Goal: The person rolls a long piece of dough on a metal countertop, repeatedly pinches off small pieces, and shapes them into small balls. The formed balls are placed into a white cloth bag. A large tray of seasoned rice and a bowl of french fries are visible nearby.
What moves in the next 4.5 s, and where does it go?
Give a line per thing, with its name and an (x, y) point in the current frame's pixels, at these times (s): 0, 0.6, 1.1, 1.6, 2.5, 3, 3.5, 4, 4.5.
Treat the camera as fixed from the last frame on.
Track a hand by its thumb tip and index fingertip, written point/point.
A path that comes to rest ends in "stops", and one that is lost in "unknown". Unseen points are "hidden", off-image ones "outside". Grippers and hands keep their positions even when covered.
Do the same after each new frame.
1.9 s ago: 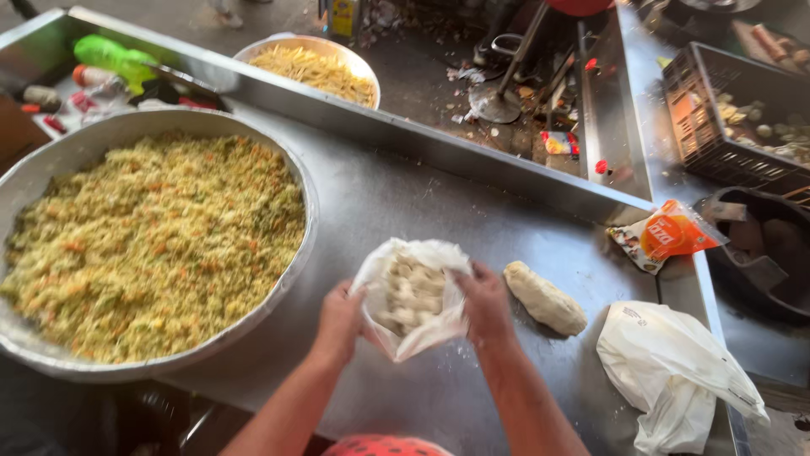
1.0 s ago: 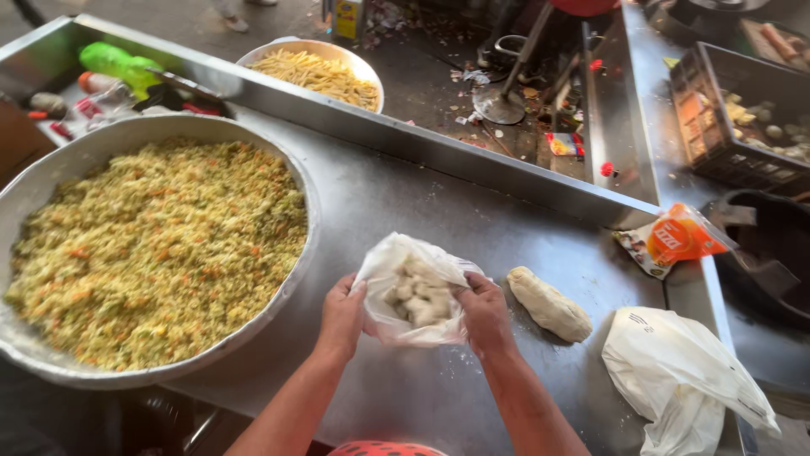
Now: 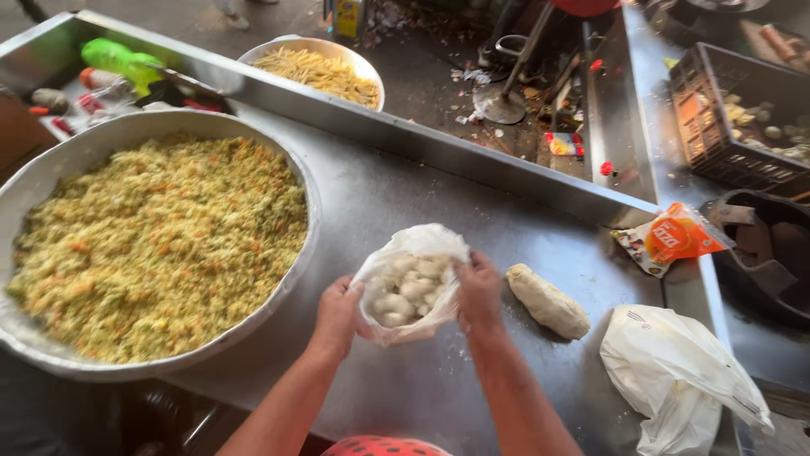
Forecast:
white bag of dough balls: (409, 286) (461, 291) (401, 290) (395, 299) (394, 300) (388, 305) (383, 305) (389, 303) (368, 293)
left hand: (362, 284)/(370, 278) (424, 271)/(432, 259) (340, 282)/(346, 273) (347, 292)/(355, 286) (339, 284)/(347, 276) (340, 293)/(347, 283) (344, 291)/(351, 283) (346, 307)/(332, 289) (291, 319)/(287, 307)
right hand: (462, 263)/(456, 254) (508, 281)/(502, 277) (466, 268)/(460, 261) (457, 276)/(465, 260) (397, 323)/(390, 317) (388, 286)/(393, 274) (406, 283)/(400, 279) (435, 303)/(442, 283) (417, 279)/(409, 268)

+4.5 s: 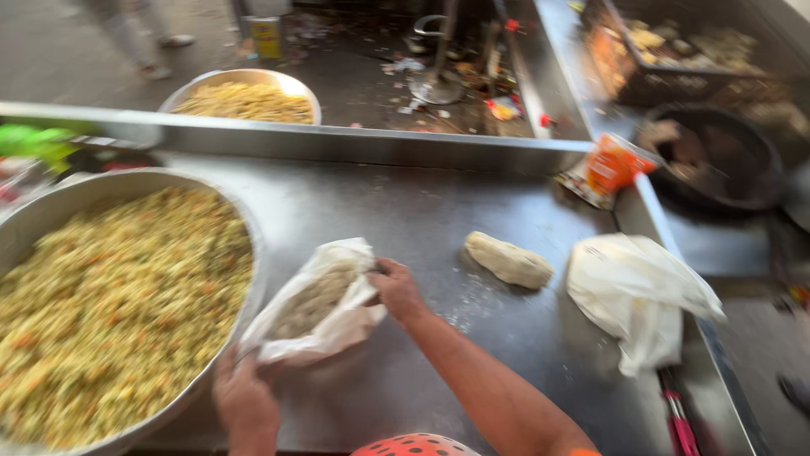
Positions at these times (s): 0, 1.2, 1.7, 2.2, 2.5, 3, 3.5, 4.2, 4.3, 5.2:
long piece of dough: (508, 261) (481, 312) (462, 297) (454, 266) (460, 297) (463, 340) (471, 333) (462, 302) (466, 311) hidden
left hand: (252, 350)/(246, 339) (369, 411)/(369, 399) (371, 398)/(372, 393) (373, 404)/(369, 392) (376, 392)/(372, 381) (420, 362)/(414, 337) (461, 330)/(456, 317) (460, 293)/(453, 297) (460, 306)/(453, 305) outside
right hand: (371, 275)/(362, 267) (477, 332)/(484, 304) (431, 296)/(454, 259) (431, 225)/(449, 221) (427, 317)/(447, 268) (487, 353)/(491, 330) (468, 327)/(468, 314) (461, 287)/(461, 279) (468, 300)/(466, 288) unknown

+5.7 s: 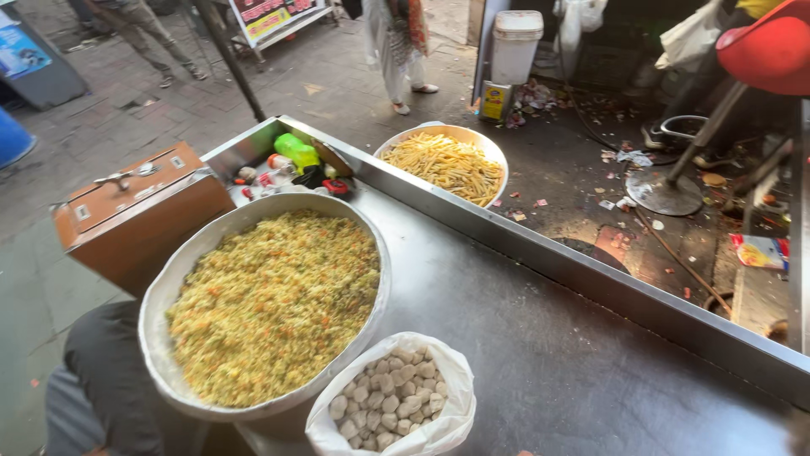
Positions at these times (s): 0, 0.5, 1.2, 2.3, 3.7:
left hand: (418, 377)/(409, 371) outside outside outside outside
right hand: (565, 422)/(572, 415) (601, 455)/(605, 449) outside outside outside

